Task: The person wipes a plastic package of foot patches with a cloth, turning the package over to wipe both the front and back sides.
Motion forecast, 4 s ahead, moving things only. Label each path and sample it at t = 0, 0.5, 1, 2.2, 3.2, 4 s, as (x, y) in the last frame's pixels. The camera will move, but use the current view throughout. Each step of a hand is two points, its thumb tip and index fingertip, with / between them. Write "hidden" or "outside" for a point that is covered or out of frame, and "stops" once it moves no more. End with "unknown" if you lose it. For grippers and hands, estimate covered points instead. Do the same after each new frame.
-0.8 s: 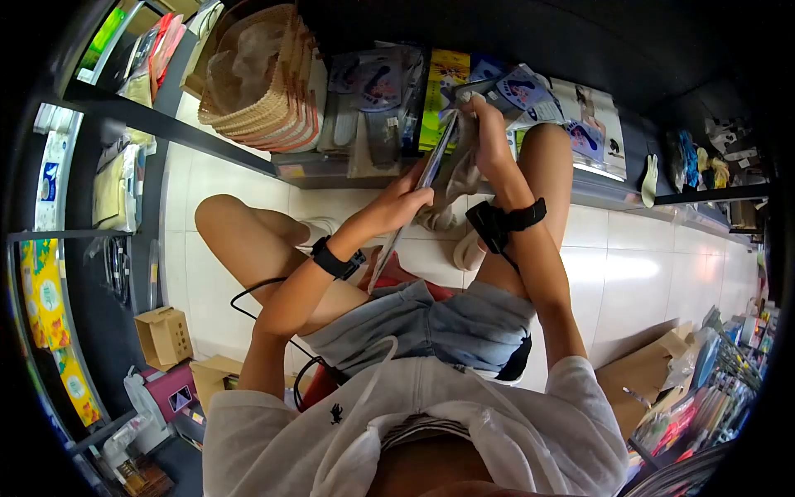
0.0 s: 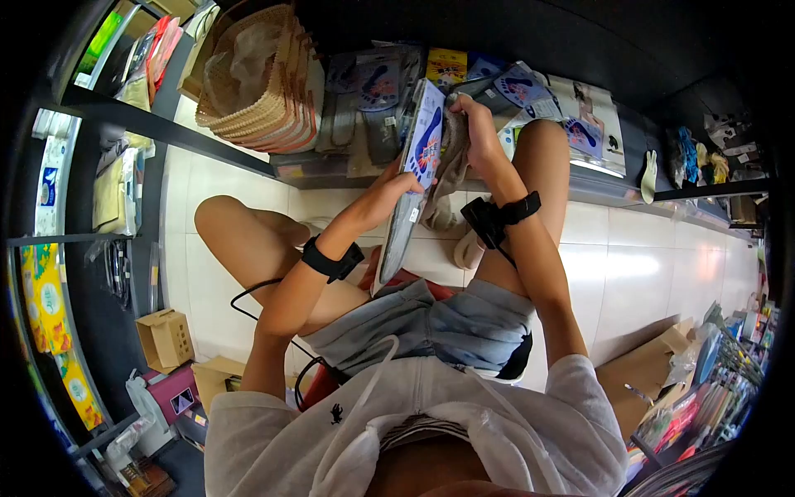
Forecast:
plastic foot patch package with blue foot print: (414, 178) (411, 176) (412, 182) (407, 187) (397, 174) (404, 178)
gray-beige wiping cloth: (451, 164) (449, 161) (447, 161) (432, 174) (429, 187) (432, 179)
left hand: (420, 180)/(433, 157) (416, 177)/(431, 155) (421, 175)/(421, 179) (422, 180)/(417, 191) (409, 158)/(414, 148) (397, 134)/(423, 140)
right hand: (453, 100)/(450, 111) (448, 103)/(446, 111) (445, 109)/(442, 118) (419, 129)/(417, 141) (408, 141)/(406, 153) (422, 122)/(416, 133)

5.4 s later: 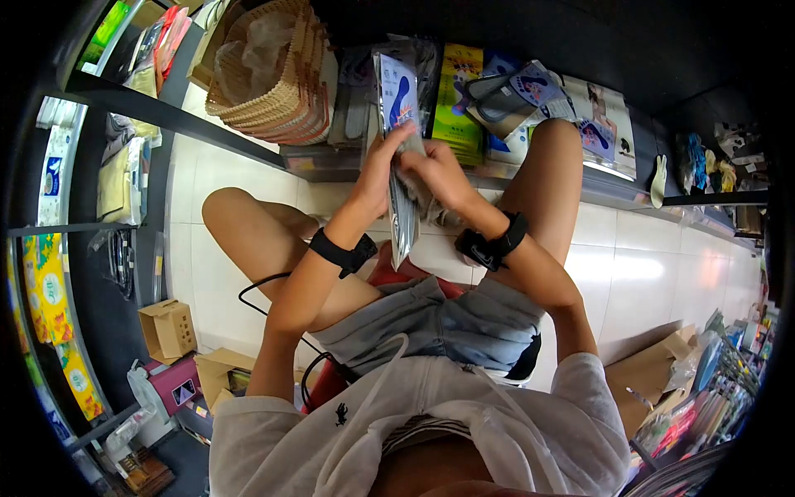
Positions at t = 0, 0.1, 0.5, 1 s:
plastic foot patch package with blue foot print: (400, 155) (405, 159) (414, 165) (407, 153)
gray-beige wiping cloth: (430, 186) (440, 181) (436, 155) (439, 175)
left hand: (398, 120)/(416, 122) (414, 129)/(423, 126) (451, 178)/(432, 121) (421, 164)/(425, 122)
right hand: (402, 154)/(400, 164) (420, 130)/(413, 140) (437, 139)/(425, 134) (422, 157)/(416, 158)

